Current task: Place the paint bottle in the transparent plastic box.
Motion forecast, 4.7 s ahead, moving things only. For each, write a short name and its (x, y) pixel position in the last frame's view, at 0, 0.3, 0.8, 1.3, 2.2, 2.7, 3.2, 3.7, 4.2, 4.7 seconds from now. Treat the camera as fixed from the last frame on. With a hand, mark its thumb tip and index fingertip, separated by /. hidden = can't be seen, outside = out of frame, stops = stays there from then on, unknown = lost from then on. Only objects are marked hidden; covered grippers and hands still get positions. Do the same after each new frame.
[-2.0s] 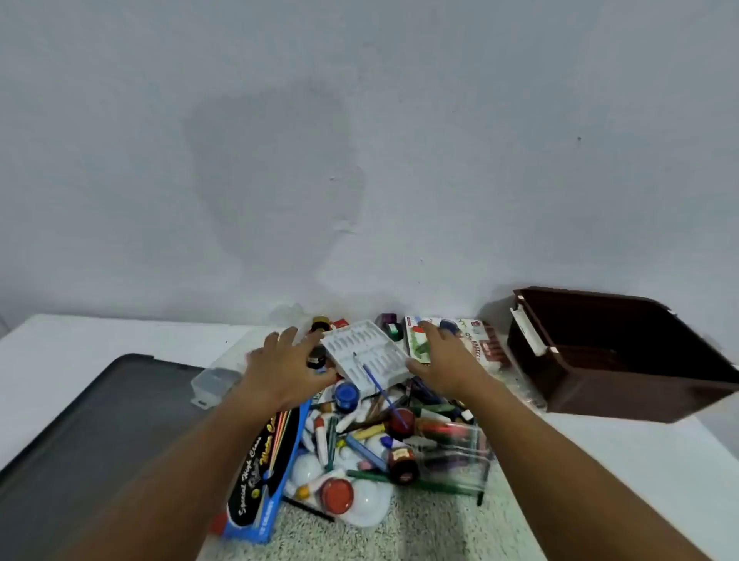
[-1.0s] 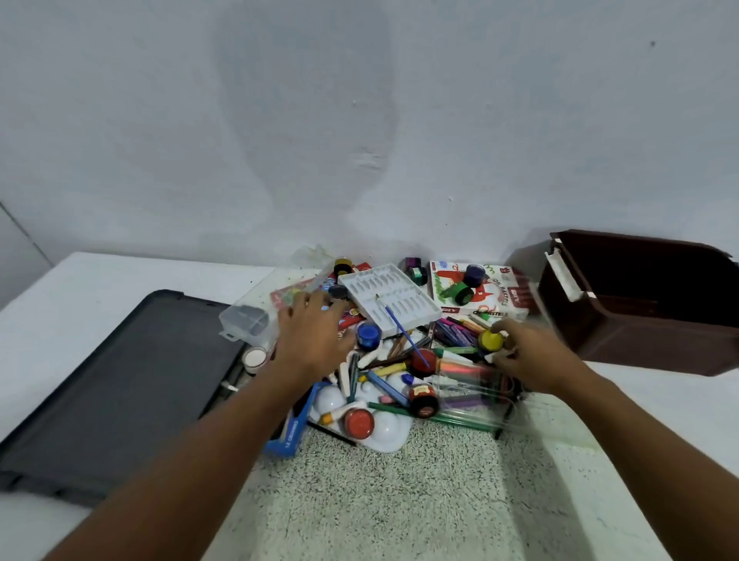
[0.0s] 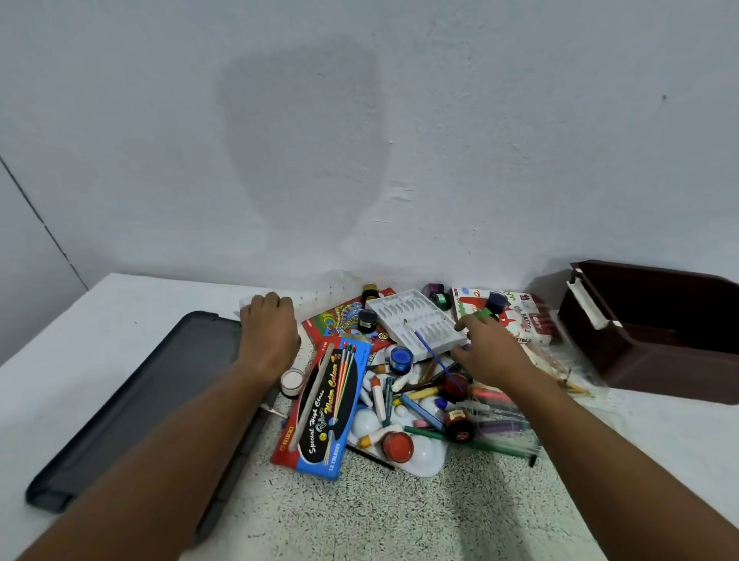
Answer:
transparent plastic box: (312, 295) (337, 271) (436, 339) (489, 501) (465, 557) (462, 549) (483, 558) outside outside (478, 547)
orange paint bottle: (397, 446) (397, 446) (397, 446) (397, 446) (397, 447) (412, 441) (532, 466) (551, 511) (548, 517) (551, 522)
left hand: (281, 327)/(279, 318) (294, 299)/(301, 296) (390, 347)/(388, 330) (425, 543)/(412, 431) outside/(388, 476) outside/(386, 473) outside/(389, 470) outside/(392, 474) outside/(394, 473) (380, 510)/(387, 469)
right hand: (450, 344)/(456, 323) (419, 321)/(439, 273) (499, 387)/(509, 315) (541, 556)/(530, 446) (401, 449)/(392, 409) (404, 463)/(396, 423) (526, 484)/(516, 451) (544, 530)/(530, 484) (542, 534)/(530, 496) (521, 376)/(520, 351)

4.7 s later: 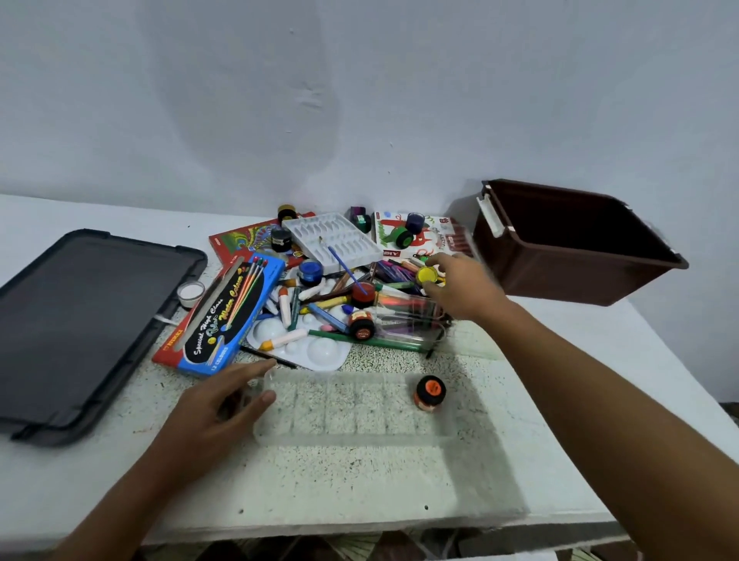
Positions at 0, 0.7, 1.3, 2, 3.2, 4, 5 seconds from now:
yellow paint bottle: (428, 275) (425, 268) (431, 381) (434, 413) (445, 415) stops
light green paint bottle: (401, 237) (401, 237) (401, 237) (401, 237) (401, 237) (399, 238) (409, 316)
left hand: (270, 394)/(280, 360) (271, 393)/(283, 365) (296, 459)/(290, 364) (294, 458)/(289, 361) (268, 395)/(280, 363) (263, 375)/(275, 366) (295, 456)/(294, 363)
right hand: (424, 280)/(426, 260) (416, 278)/(420, 258) (428, 404)/(416, 364) (433, 432)/(410, 397) (430, 407)/(412, 390) (394, 245)/(391, 222) (402, 334)/(391, 307)

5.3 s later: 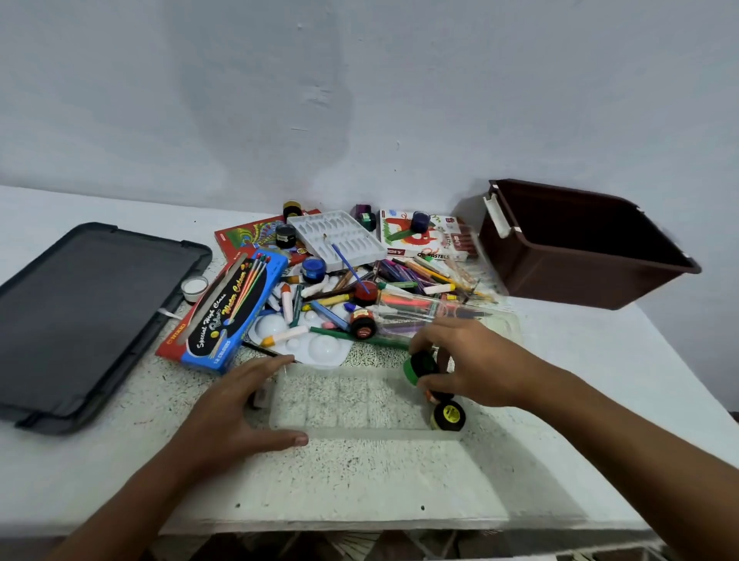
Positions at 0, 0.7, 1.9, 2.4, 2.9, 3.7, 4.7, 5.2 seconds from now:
transparent plastic box: (364, 401) (360, 400) (350, 394) (350, 392) (356, 395) (352, 394) (359, 393) (373, 394)
light green paint bottle: (420, 367) (416, 382) (410, 375) stops
dark blue paint bottle: (419, 222) (419, 222) (413, 224) (415, 225) (432, 261) (415, 408) (407, 404) (407, 404)
left hand: (304, 449)/(302, 358) (291, 438)/(291, 355) (255, 376)/(283, 352) (262, 377)/(285, 356) (299, 451)/(295, 352) (293, 432)/(296, 355) (292, 423)/(289, 354) (358, 365)/(352, 333)
right hand: (416, 379)/(408, 347) (413, 396)/(397, 363) (404, 229)/(413, 214) (402, 226)/(405, 222) (414, 272)/(420, 251) (411, 422)/(393, 388) (414, 435)/(411, 361) (421, 434)/(425, 353)

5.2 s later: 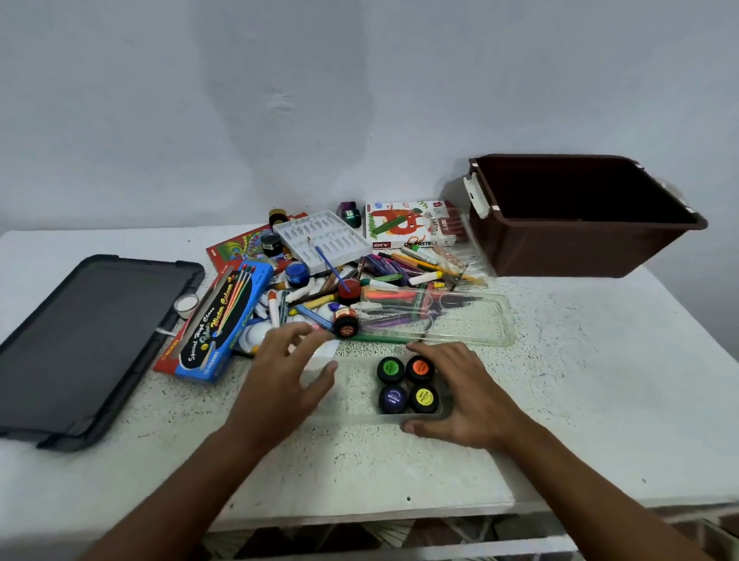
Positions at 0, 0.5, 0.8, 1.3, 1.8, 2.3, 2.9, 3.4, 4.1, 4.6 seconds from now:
transparent plastic box: (356, 391) (360, 393) (359, 395) (373, 402) (368, 407) (357, 404) (340, 388) (338, 386) (349, 397) (345, 398)
brown paint bottle: (345, 324) (351, 325) (346, 337) (358, 375) (360, 372) (360, 369) stops
red paint bottle: (349, 291) (349, 291) (349, 291) (349, 291) (349, 291) (349, 291) (350, 291) (351, 290) (363, 387) (363, 391)
left hand: (336, 365)/(330, 334) (360, 334)/(355, 319) (360, 349)/(362, 329) (369, 391)/(372, 365) (369, 385)/(370, 355) (374, 358)/(373, 326) (357, 298)/(364, 273) (361, 296)/(365, 264) (366, 403)/(367, 371) (368, 401)/(372, 381)
right hand: (404, 427)/(406, 346) (403, 425)/(407, 352) (402, 425)/(406, 354) (403, 425)/(406, 354) (403, 426)/(406, 353) (402, 425)/(405, 351) (398, 412)/(405, 338) stops

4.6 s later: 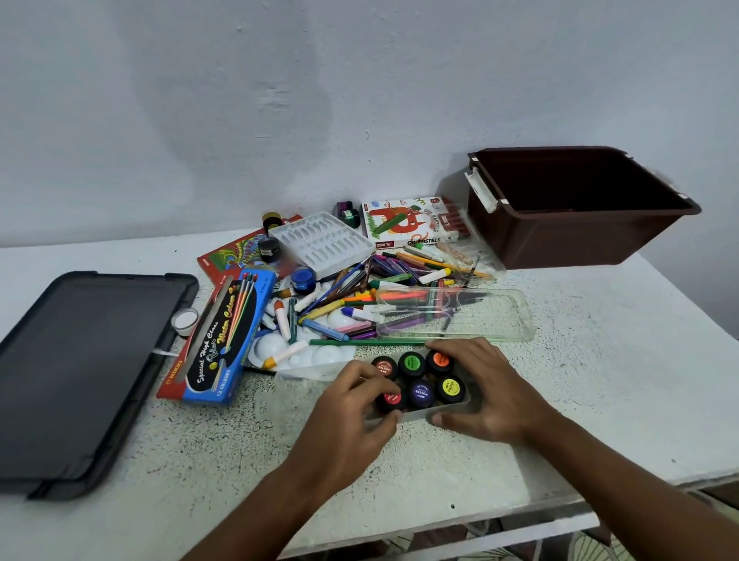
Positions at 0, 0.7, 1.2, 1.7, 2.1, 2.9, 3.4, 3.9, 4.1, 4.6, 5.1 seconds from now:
blue paint bottle: (303, 280) (307, 278) (310, 277) (330, 326) (351, 377) (353, 376) stops
teal green paint bottle: (350, 216) (350, 216) (350, 216) (350, 216) (350, 216) (350, 216) (352, 218) (356, 224) (358, 226) (363, 232) (349, 376)
left hand: (402, 410)/(402, 387) (329, 295)/(324, 274) (318, 277)/(310, 260) (353, 342)/(350, 307) (361, 402)/(355, 370) (372, 401)/(361, 358) (355, 235)/(356, 216) (364, 221)/(359, 214) (364, 225)/(359, 211) (377, 242)/(369, 218) (358, 396)/(357, 363)

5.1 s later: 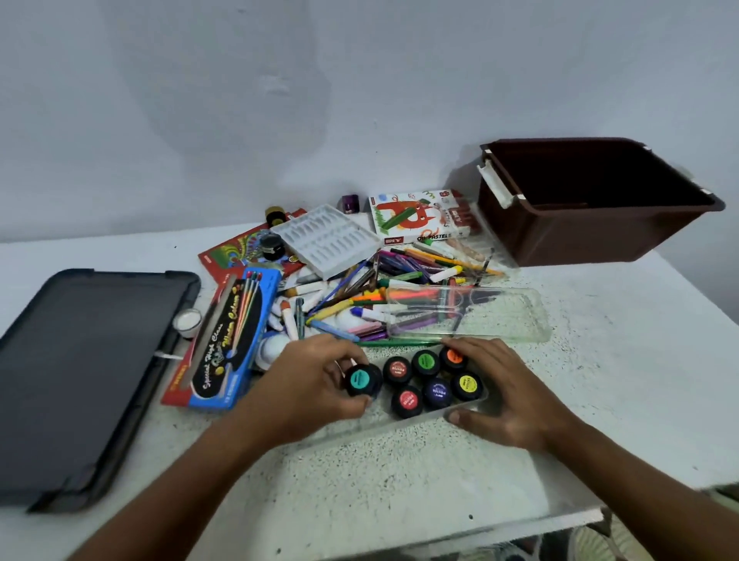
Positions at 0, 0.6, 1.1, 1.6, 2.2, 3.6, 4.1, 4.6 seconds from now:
teal green paint bottle: (361, 381) (373, 410) stops
purple paint bottle: (349, 204) (349, 204) (349, 204) (349, 204) hidden (328, 373) (340, 388) (338, 386)
left hand: (374, 405)/(370, 368) (389, 429)/(387, 376) (385, 421)/(391, 379) (367, 270)/(365, 255) (367, 199)/(368, 194) (338, 398)/(339, 358) (348, 415)/(343, 376) (350, 415)/(342, 378)

